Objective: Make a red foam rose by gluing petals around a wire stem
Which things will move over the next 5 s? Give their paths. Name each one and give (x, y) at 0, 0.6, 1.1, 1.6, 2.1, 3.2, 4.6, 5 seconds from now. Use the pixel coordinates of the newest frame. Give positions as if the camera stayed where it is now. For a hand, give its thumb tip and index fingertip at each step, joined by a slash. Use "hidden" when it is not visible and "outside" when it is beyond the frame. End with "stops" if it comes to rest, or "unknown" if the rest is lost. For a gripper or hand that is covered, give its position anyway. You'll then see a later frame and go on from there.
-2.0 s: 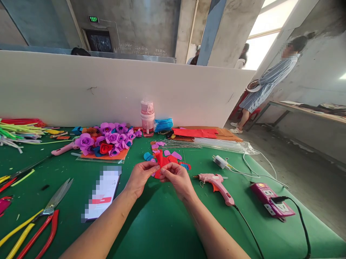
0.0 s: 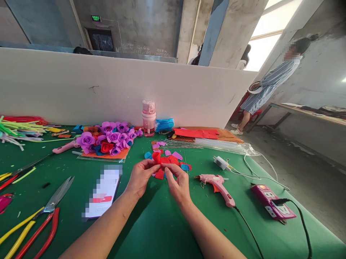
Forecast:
red foam rose on wire stem: (157, 158) (156, 159) (163, 163) (168, 157) (164, 158) (162, 160) (160, 162) (154, 159)
left hand: (162, 165)/(160, 165) (161, 164)/(159, 163) (162, 168)/(161, 168) (169, 170)/(167, 172) (169, 173)/(164, 172) (167, 176)/(163, 174) (167, 176)/(162, 175) (162, 174)/(157, 166)
right hand: (165, 168)/(160, 166) (167, 168)/(159, 164) (161, 171)/(162, 168) (170, 163)/(166, 166) (176, 161)/(169, 161) (170, 162)/(161, 170) (162, 172)/(161, 172) (181, 158)/(178, 158)

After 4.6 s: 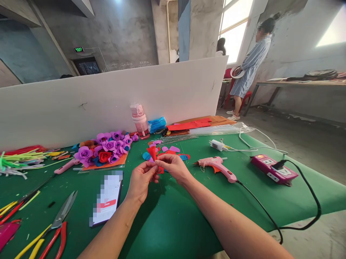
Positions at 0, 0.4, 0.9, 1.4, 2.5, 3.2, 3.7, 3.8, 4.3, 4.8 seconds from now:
pink hot glue gun: (217, 165) (217, 165) (217, 166) (209, 152) (174, 157) stops
left hand: (161, 165)/(157, 166) (155, 164)/(151, 159) stops
right hand: (154, 161)/(155, 163) (170, 145)/(169, 147) (222, 169)/(228, 174) (211, 166)/(214, 164) (172, 170)/(172, 164) (172, 170)/(172, 168) stops

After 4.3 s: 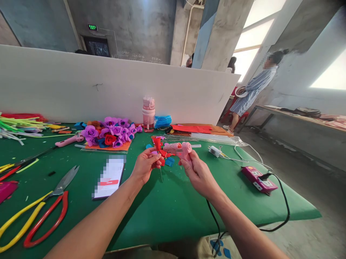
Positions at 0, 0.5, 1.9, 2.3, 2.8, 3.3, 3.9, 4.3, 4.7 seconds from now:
pink hot glue gun: (182, 150) (181, 150) (208, 167) stops
right hand: (183, 160)/(182, 160) (182, 160)/(181, 160) (208, 168)/(213, 175) (180, 134)/(166, 143) (175, 141)/(159, 146) (174, 142)/(158, 147) (171, 145)/(157, 147) (175, 142)/(165, 145) (167, 147)/(165, 151)

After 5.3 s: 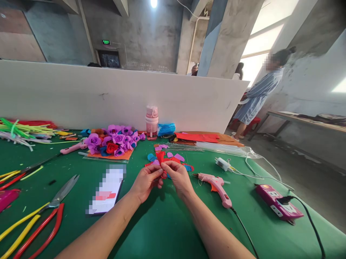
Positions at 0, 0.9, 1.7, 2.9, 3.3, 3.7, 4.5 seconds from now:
red foam rose on wire stem: (161, 158) (165, 162) outside outside outside outside outside
left hand: (166, 169)/(166, 171) (153, 196)/(152, 197) outside outside outside outside outside
right hand: (162, 163)/(161, 167) (159, 174)/(161, 171) outside outside outside unknown

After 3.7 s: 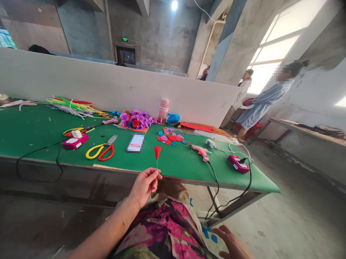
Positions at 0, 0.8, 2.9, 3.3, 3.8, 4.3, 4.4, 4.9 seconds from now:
red foam rose on wire stem: (157, 153) (168, 157) (173, 155) (171, 160) (160, 155) (162, 154) (163, 154) (166, 159)
left hand: (160, 173)/(159, 174) (165, 177)/(163, 181) (113, 200)/(116, 197) (164, 182)/(165, 176) (162, 174)/(161, 176) (164, 172)/(162, 174) (165, 173)/(163, 175) (166, 174)/(166, 176)

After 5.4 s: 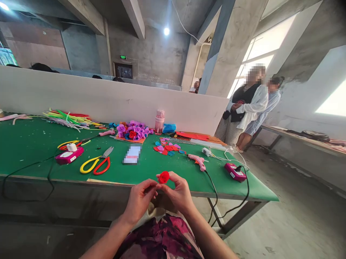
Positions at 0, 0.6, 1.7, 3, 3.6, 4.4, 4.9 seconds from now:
red foam rose on wire stem: (163, 178) (161, 178) (154, 131) (151, 131) (153, 133) stops
left hand: (158, 186)/(160, 189) (159, 189)/(160, 189) (158, 136)/(157, 138) (156, 136)/(155, 138) (157, 138)/(156, 139) (157, 138)/(156, 139) (160, 139)/(158, 142)
right hand: (157, 185)/(157, 181) (157, 186)/(157, 179) (172, 141)/(171, 142) (215, 162)/(217, 164) (155, 145)/(157, 149) unknown

